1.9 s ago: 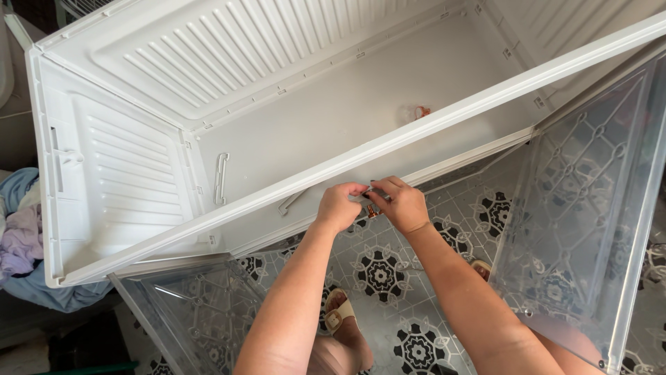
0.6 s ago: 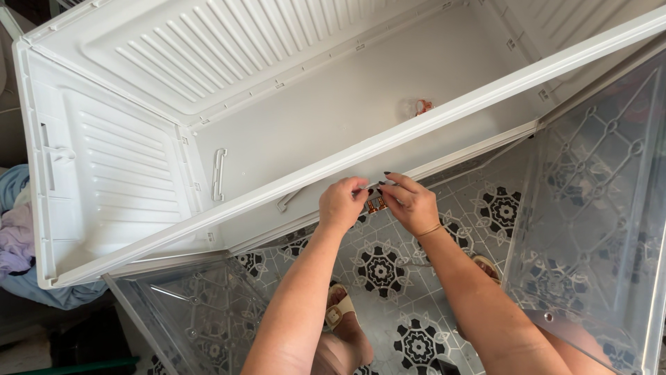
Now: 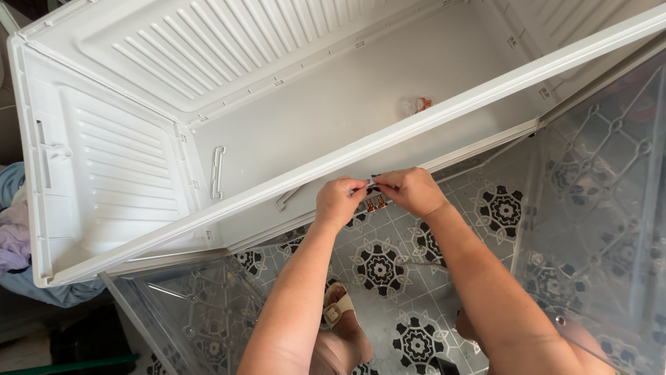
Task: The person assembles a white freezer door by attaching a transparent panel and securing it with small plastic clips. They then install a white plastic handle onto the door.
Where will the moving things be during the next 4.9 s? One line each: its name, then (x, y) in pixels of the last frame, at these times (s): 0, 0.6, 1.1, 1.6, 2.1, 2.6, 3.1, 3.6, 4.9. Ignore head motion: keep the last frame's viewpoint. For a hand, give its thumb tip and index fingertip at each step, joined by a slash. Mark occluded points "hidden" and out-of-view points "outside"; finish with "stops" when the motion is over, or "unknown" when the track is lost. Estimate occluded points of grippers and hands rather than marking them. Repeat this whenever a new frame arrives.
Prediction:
left translucent door panel: (185, 312) (185, 312) (185, 312) (185, 312) (185, 312) (185, 312) (185, 312) (185, 312) (227, 287)
left hand: (366, 190)/(367, 185) (365, 191)/(366, 186) (362, 193)/(365, 186) (362, 192)/(364, 186) (361, 191)/(363, 184) (359, 192)/(364, 184) (359, 195)/(365, 184) (358, 197)/(361, 183) (292, 356)/(320, 296)
right hand: (381, 187)/(376, 178) (379, 188)/(376, 182) (379, 187)/(376, 182) (375, 194)/(370, 180) (371, 196)/(375, 189) (373, 192)/(375, 185) (373, 190)/(373, 186) (369, 186)/(370, 180) (411, 120)/(414, 115)

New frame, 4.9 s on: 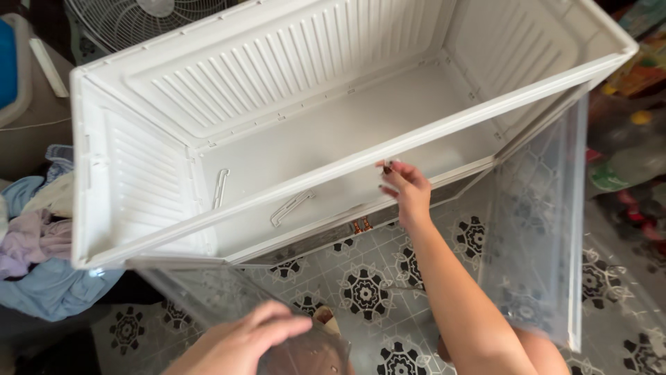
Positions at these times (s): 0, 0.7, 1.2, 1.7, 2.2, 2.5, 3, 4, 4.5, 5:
left translucent door panel: (224, 307) (270, 252) stops
small clear plastic bag: (387, 167) (407, 287) (416, 359) outside (415, 340) (413, 348) (412, 351) (352, 228) (347, 141) (339, 151)
copper door knob: hidden hidden hidden hidden hidden hidden (424, 353) (407, 196) (385, 193) (380, 197)
left hand: (278, 372)/(307, 319) (391, 268)/(392, 248) (409, 334)/(413, 324) (409, 342)/(419, 340) (391, 326)/(403, 315) (384, 321)/(389, 314) (406, 342)/(395, 324) (383, 139)/(362, 154) (389, 139)/(383, 156) (377, 166)/(378, 178)
right hand: (391, 173)/(394, 169) (431, 286)/(419, 246) (434, 325)/(424, 313) outside outside (448, 343)/(429, 327) (430, 328)/(419, 317) (404, 202)/(404, 180) (383, 203)/(389, 195) (377, 205)/(387, 199)

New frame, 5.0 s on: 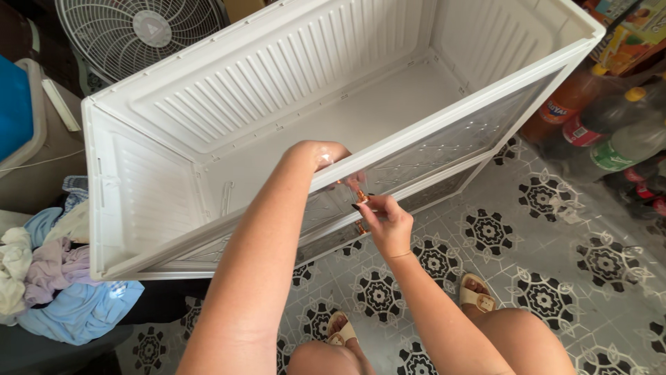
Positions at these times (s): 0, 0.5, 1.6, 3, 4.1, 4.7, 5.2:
small clear plastic bag: (325, 157) (326, 161) (306, 195) (364, 298) (244, 219) hidden hidden
copper door knob: hidden hidden hidden (350, 291) (349, 203) stops
left hand: (358, 169)/(361, 180) (359, 172)/(360, 183) (308, 125)/(328, 109) (345, 294)/(341, 286) (260, 213)/(254, 198) (338, 170)/(344, 181) (342, 168)/(349, 177)
right hand: (361, 204)/(370, 198) (361, 200)/(366, 198) (397, 207)/(395, 202) (370, 298)/(363, 271) (357, 211)/(357, 200) (357, 205)/(349, 205) (352, 207)/(353, 208)

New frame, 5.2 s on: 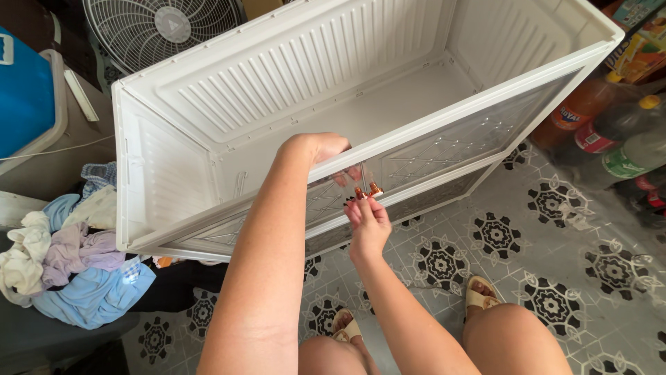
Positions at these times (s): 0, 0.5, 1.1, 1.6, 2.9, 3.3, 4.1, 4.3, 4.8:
copper door knob: (359, 194) (360, 199) (353, 242) (356, 229) (356, 197) stops
left hand: (355, 160)/(362, 170) (358, 160)/(363, 171) (312, 152)/(319, 136) (348, 223)/(353, 225) (347, 178)/(341, 158) (341, 180)/(348, 176) (342, 180)/(340, 182) stops
right hand: (363, 199)/(364, 200) (361, 203)/(360, 203) (358, 251)/(357, 240) (364, 241)/(361, 231) (360, 201)/(365, 200) (361, 203)/(365, 197) (362, 201)/(358, 200) (361, 202)/(358, 202) (359, 201)/(365, 200)

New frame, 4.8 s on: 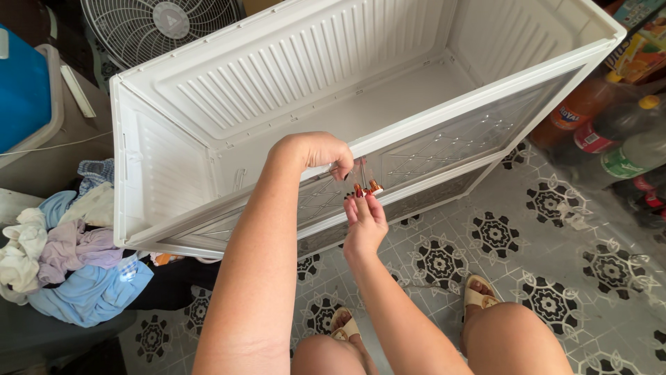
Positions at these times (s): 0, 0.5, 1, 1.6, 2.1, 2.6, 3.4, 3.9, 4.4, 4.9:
small clear plastic bag: hidden hidden hidden hidden hidden hidden (380, 79) (315, 6) outside (274, 10)
copper door knob: (359, 191) (357, 191) (356, 191) (356, 194) (356, 192) (344, 215) (344, 215) (344, 215) hidden hidden
white plastic handle: (239, 178) (239, 178) (239, 178) (239, 178) (239, 178) (239, 178) (239, 178) (239, 178) (239, 178) (259, 189)
left hand: (342, 176)/(340, 177) (340, 177)/(337, 178) (339, 178)/(336, 177) (337, 178)/(336, 179) (337, 177)/(343, 174) (331, 164)/(327, 142) (367, 92)/(360, 91) (255, 142)/(247, 136) (265, 210)/(259, 210) (287, 221)/(274, 214)
right hand: (361, 195)/(366, 194) (364, 194)/(364, 194) (360, 194)/(366, 191) (364, 195)/(348, 201) (354, 197)/(351, 200) (352, 299)/(341, 282) (380, 73)/(369, 44) (300, 73)/(274, 66) outside (280, 19)/(273, 9)

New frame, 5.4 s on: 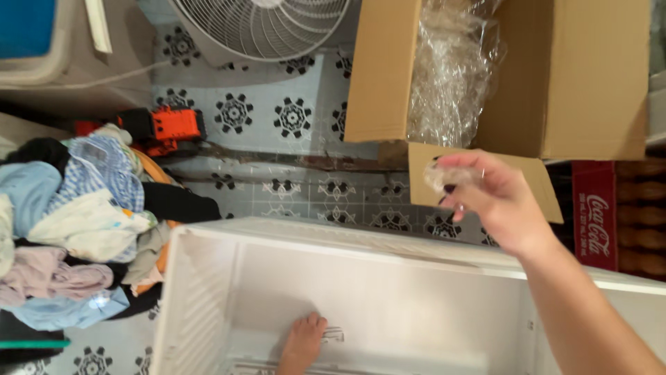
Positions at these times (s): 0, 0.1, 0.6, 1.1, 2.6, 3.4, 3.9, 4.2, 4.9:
small clear plastic bag: (447, 178) (450, 198) (438, 187) hidden hidden hidden hidden hidden hidden
white plastic handle: (329, 273) (342, 275) (458, 296) (437, 205) hidden hidden hidden hidden hidden
white plastic handle: (331, 334) (329, 335) (526, 287) (475, 134) outside outside outside outside outside
left hand: (316, 337)/(322, 324) (318, 329)/(319, 320) (437, 286)/(445, 274) (417, 154)/(419, 119) outside/(152, 349) outside/(137, 362) outside/(130, 356) (134, 327)/(146, 316) (138, 320)/(143, 309)
right hand: (452, 193)/(441, 168) (456, 212)/(443, 187) (453, 199)/(434, 180) (471, 108)/(473, 89) (115, 338)/(111, 334) (135, 337)/(139, 326) (126, 326)/(145, 306) (133, 290)/(135, 282) (111, 298)/(143, 286)

